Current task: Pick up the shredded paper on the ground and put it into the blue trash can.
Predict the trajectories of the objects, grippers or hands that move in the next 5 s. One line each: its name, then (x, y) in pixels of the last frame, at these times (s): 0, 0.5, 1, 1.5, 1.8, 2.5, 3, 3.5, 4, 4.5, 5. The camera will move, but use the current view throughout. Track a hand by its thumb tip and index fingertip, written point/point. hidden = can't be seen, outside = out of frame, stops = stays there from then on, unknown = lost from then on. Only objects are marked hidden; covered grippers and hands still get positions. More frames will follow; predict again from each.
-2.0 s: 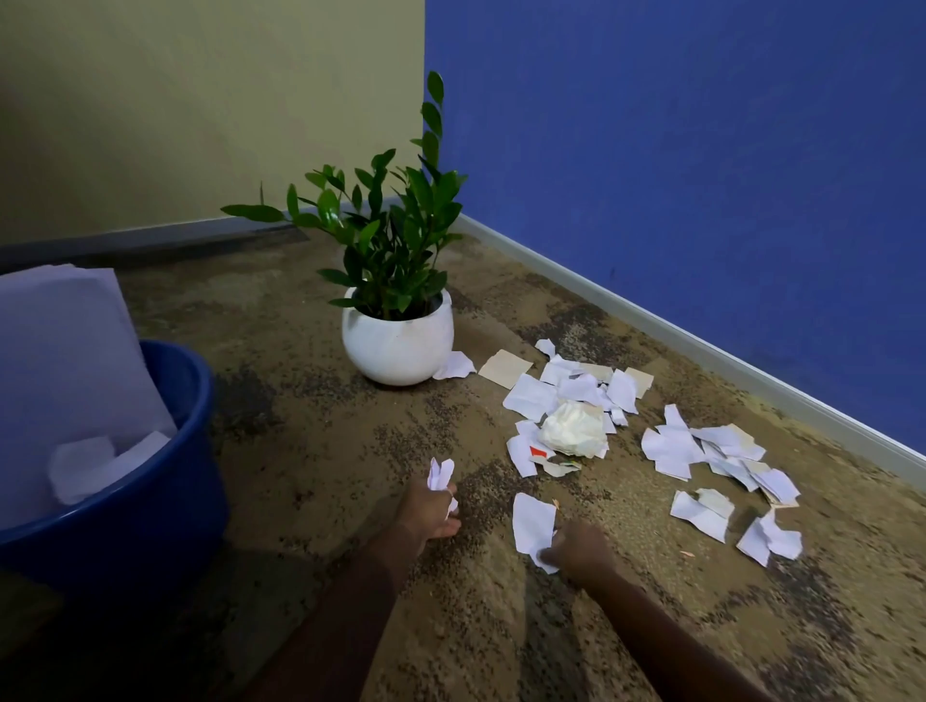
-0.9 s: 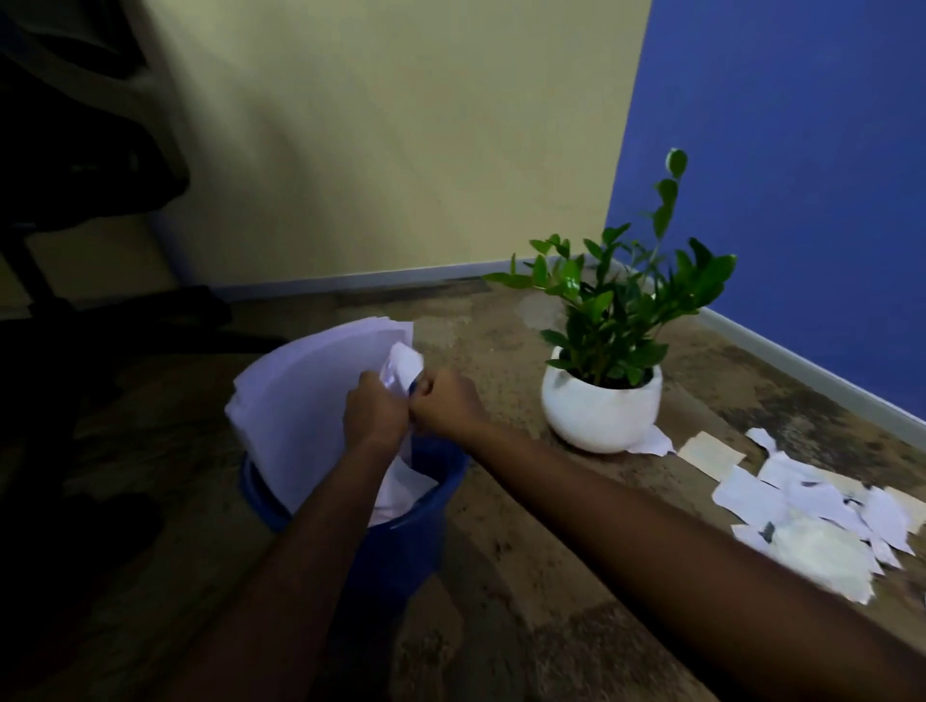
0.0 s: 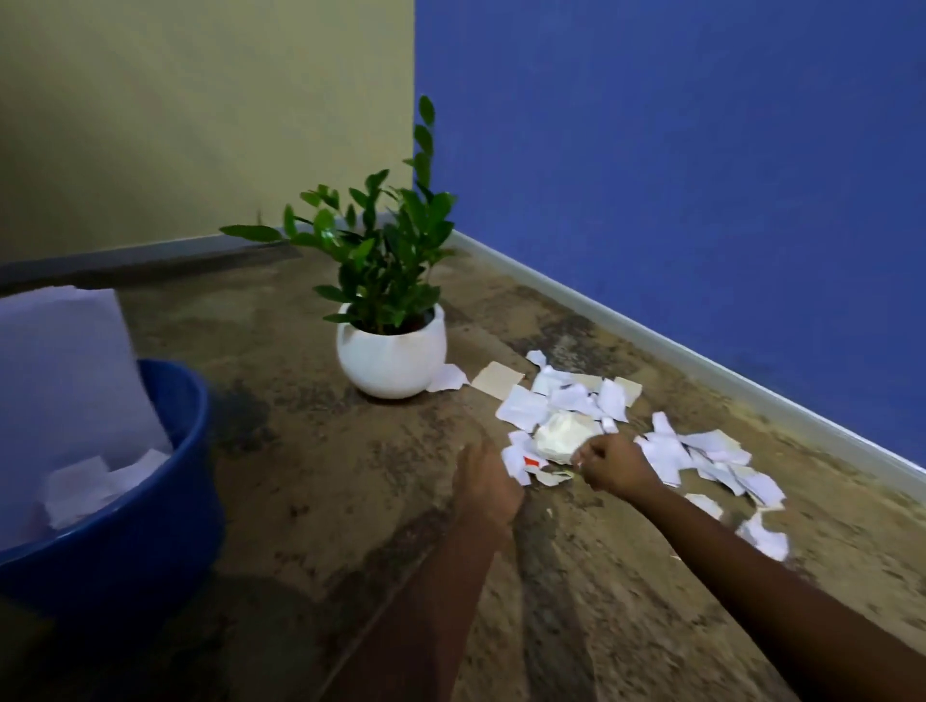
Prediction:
creased white paper scraps: (764, 537) (764, 537) (764, 537) (764, 537) (764, 537) (764, 537) (764, 537) (764, 537) (774, 540) (668, 515) (602, 514)
left hand: (507, 462)/(493, 434) (569, 546)/(556, 509) (546, 531)/(540, 515) (520, 513)/(519, 499) (529, 518)/(530, 518) (540, 519)/(558, 519) (522, 508)/(541, 516) (573, 525)/(580, 523) (600, 533)/(608, 533) (630, 515)/(631, 526) (600, 524)/(586, 524)
right hand: (583, 465)/(577, 473) (704, 559)/(690, 551) (598, 520)/(604, 523) (568, 500)/(566, 501) (564, 508)/(557, 517) (607, 511)/(601, 509) (558, 504)/(557, 514) (670, 500)/(665, 495) (762, 549)/(764, 543) (660, 525)/(655, 506) (684, 516)/(686, 481)

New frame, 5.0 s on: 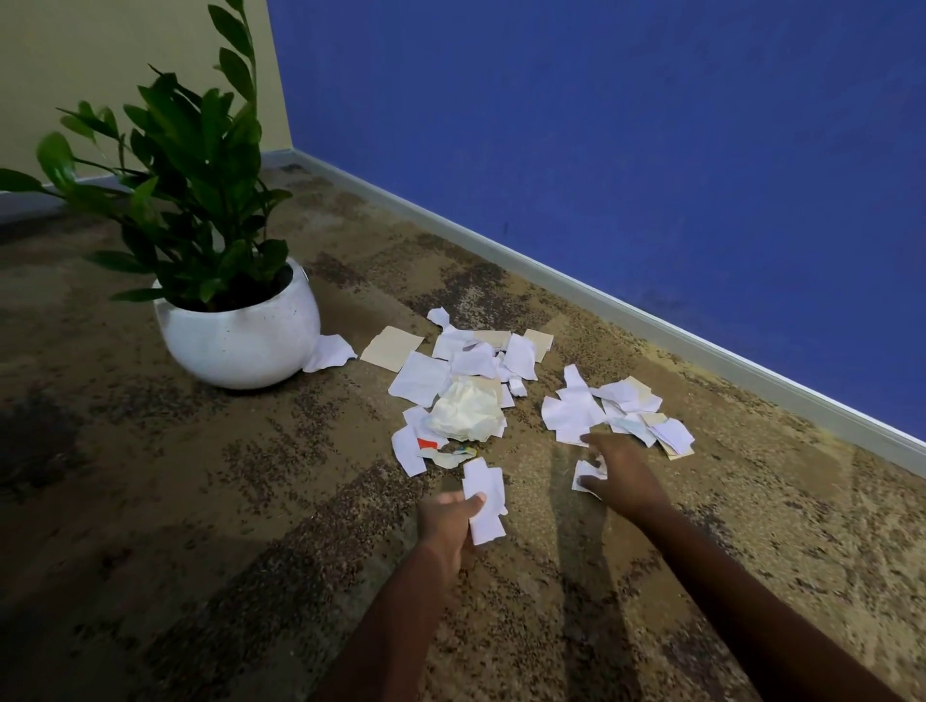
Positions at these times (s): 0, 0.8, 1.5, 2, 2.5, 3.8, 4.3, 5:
creased white paper scraps: (485, 499) (412, 452) outside hidden hidden hidden hidden hidden
white and cream paper scraps: (589, 476) (463, 445) outside outside hidden hidden hidden hidden
colorful printed scrap: (451, 457) (451, 457) (451, 457) (451, 457) hidden (334, 493) (311, 482) hidden
small white paper scrap: (418, 420) (418, 420) (418, 420) (418, 420) hidden (381, 458) (319, 473) (320, 487)
small red wrapper: (427, 443) (427, 443) (427, 443) (427, 443) (427, 443) (427, 443) (427, 443) (408, 438)
white paper strip: (408, 450) (408, 450) (408, 450) (408, 450) (408, 450) (408, 450) (408, 450) (409, 417)
left hand: (486, 507)/(474, 506) (415, 467)/(407, 455) outside outside (115, 438)/(107, 377) (317, 493)/(330, 478) (329, 470)/(331, 469) (312, 494)/(318, 468)
right hand: (577, 479)/(580, 439) (472, 446)/(482, 442) outside outside (234, 413)/(224, 410) (369, 466)/(380, 448) (333, 500)/(315, 495) (414, 443)/(413, 421)

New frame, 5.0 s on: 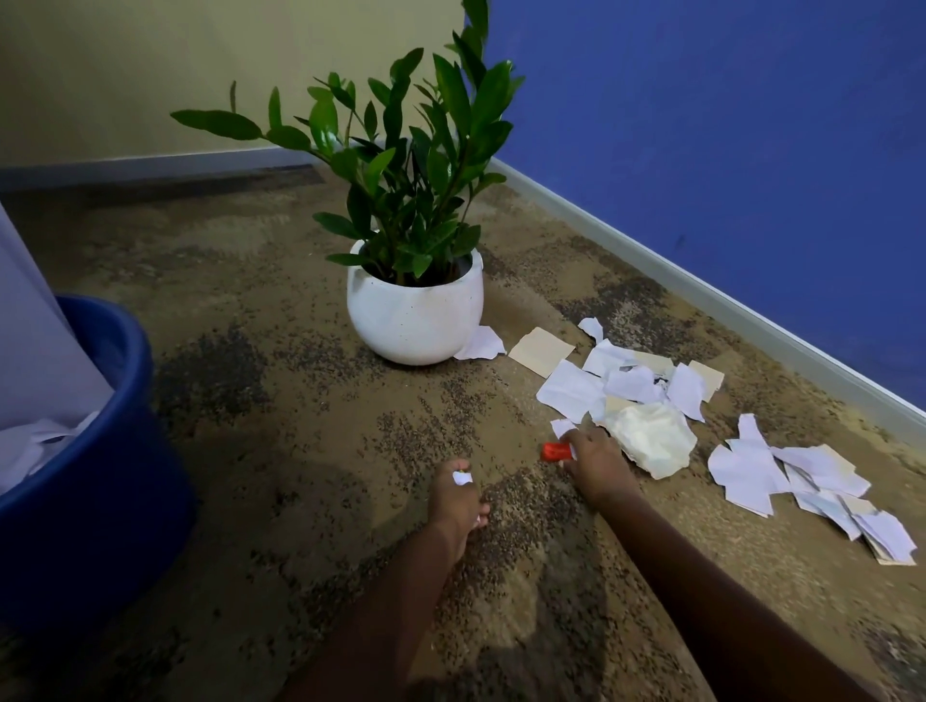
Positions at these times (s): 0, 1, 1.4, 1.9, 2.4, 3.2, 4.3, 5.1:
small white paper scrap: (462, 478) (449, 471) (374, 413) outside hidden hidden hidden hidden
small red wrapper: (556, 452) (506, 462) (407, 424) hidden hidden hidden hidden hidden
white paper strip: (563, 430) (473, 508) hidden hidden hidden hidden hidden hidden
crumpled cream tissue: (653, 437) (653, 437) (653, 437) (653, 437) (653, 437) (651, 430) (501, 372) outside
left hand: (461, 486)/(466, 459) (458, 483)/(444, 452) (386, 424)/(382, 395) outside (196, 343)/(181, 303) (531, 454)/(517, 404) (454, 349)/(491, 365) unknown
right hand: (563, 459)/(563, 435) (499, 469)/(497, 436) (407, 428)/(396, 431) (30, 349)/(50, 319) (229, 357)/(209, 337) (629, 467)/(646, 423) (519, 375)/(506, 345) (165, 362)/(153, 308)

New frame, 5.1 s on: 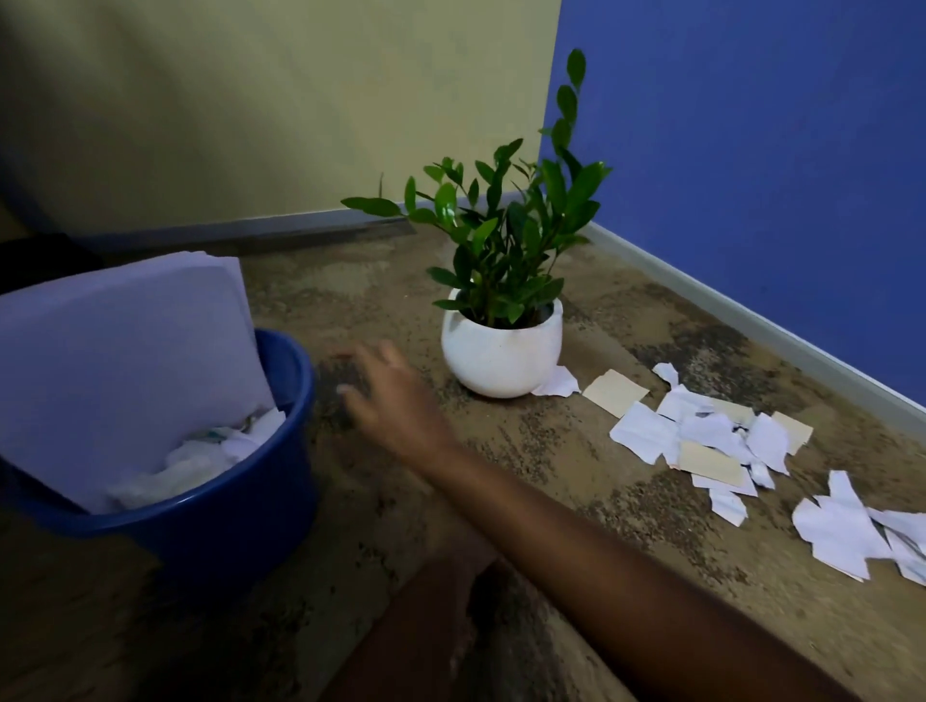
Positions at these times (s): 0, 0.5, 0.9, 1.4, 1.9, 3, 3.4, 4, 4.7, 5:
beige cardboard piece: (709, 463) (709, 463) (709, 463) (709, 463) (704, 475) (714, 493) (653, 487) (608, 483) (602, 471) (609, 465)
bunch of white paper scraps: (726, 501) (726, 501) (730, 500) (735, 500) (729, 510) (699, 494) (668, 477) (647, 479) (624, 486) (626, 499)
right hand: (341, 382)/(333, 343) (665, 471)/(675, 450) (708, 483)/(713, 461) (702, 537)/(707, 511) (723, 530)/(722, 513) (697, 502)/(709, 511) (683, 540)/(685, 537) (670, 473)/(685, 470) (619, 494)/(622, 470) (618, 497)/(612, 475)

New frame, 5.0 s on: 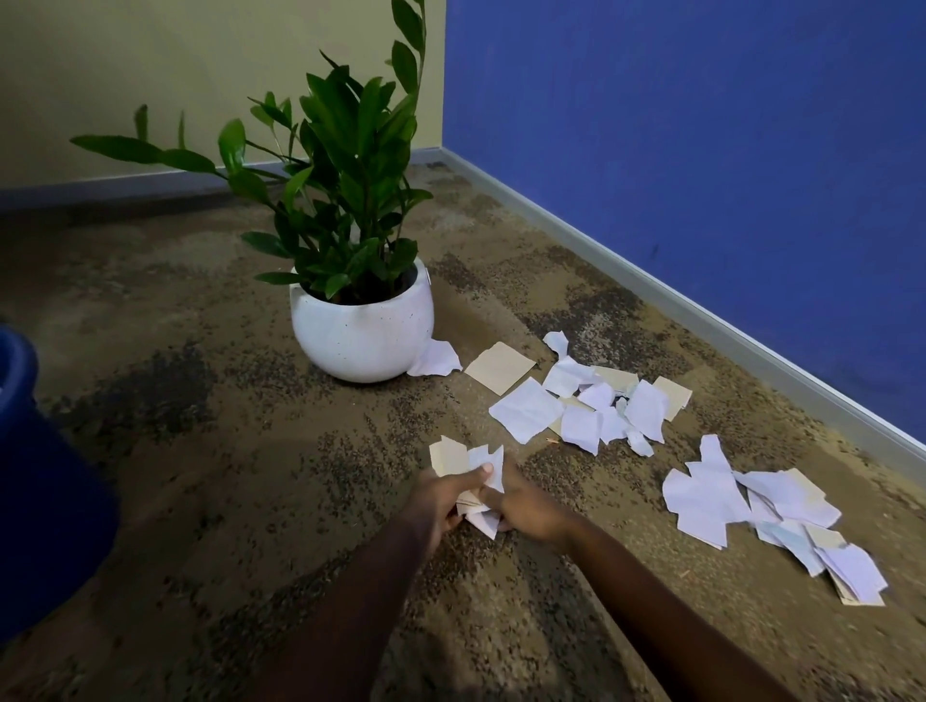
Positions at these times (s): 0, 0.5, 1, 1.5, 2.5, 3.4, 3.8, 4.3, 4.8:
beige cardboard piece: (447, 457) (434, 456) (409, 427) (119, 283) hidden hidden hidden hidden hidden
bunch of white paper scraps: (485, 486) (479, 490) (454, 461) (204, 333) hidden hidden hidden hidden hidden
square white paper scrap: (580, 427) (568, 410) (556, 431) (239, 321) hidden hidden hidden hidden hidden
flat white paper pieces: (703, 504) (703, 504) (703, 504) (703, 504) (703, 504) (703, 504) (696, 499) (697, 480) (628, 512)
left hand: (488, 473)/(478, 469) (464, 499)/(431, 467) (438, 466)/(406, 440) (160, 322)/(93, 286) (174, 371)/(147, 282) (599, 514)/(565, 469) (607, 526)/(578, 492) (633, 530)/(611, 500) (624, 514)/(599, 491)
right hand: (473, 486)/(474, 459) (537, 431)/(548, 393) (560, 434)/(554, 426) (241, 318)/(238, 315) (222, 367)/(210, 341) (726, 526)/(717, 497) (685, 532)/(695, 473) (692, 508)/(684, 483) (658, 508)/(645, 515)

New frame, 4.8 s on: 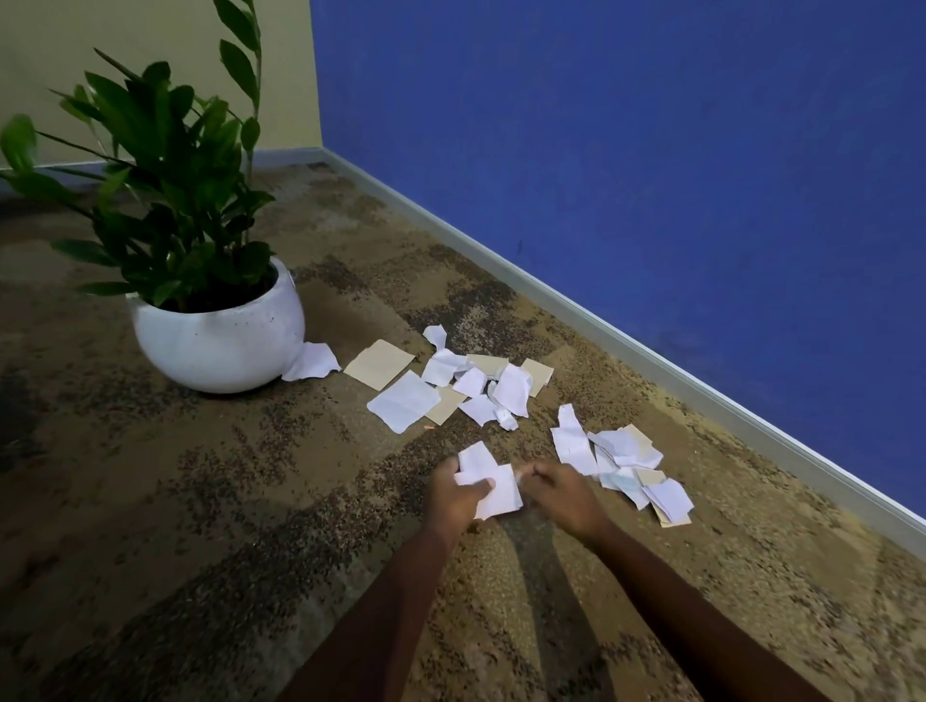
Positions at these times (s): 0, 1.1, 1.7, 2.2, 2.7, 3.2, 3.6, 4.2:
flat white paper pieces: (488, 481) (515, 492) (476, 502) (444, 487) (280, 424) outside outside hidden
stack of white and beige scraps: (660, 495) (560, 470) (462, 476) (436, 457) (282, 380) outside outside hidden
clear plastic scrap: hidden hidden hidden (537, 499) (344, 423) outside hidden hidden
left hand: (489, 484)/(471, 467) (500, 480)/(503, 476) (458, 489)/(446, 474) (440, 464)/(412, 452) (280, 392)/(274, 377) outside outside (68, 406)/(60, 331)
right hand: (517, 474)/(506, 482) (566, 458)/(573, 446) (532, 484)/(522, 460) (544, 512)/(536, 509) (337, 405)/(331, 392) outside outside (110, 371)/(99, 366)

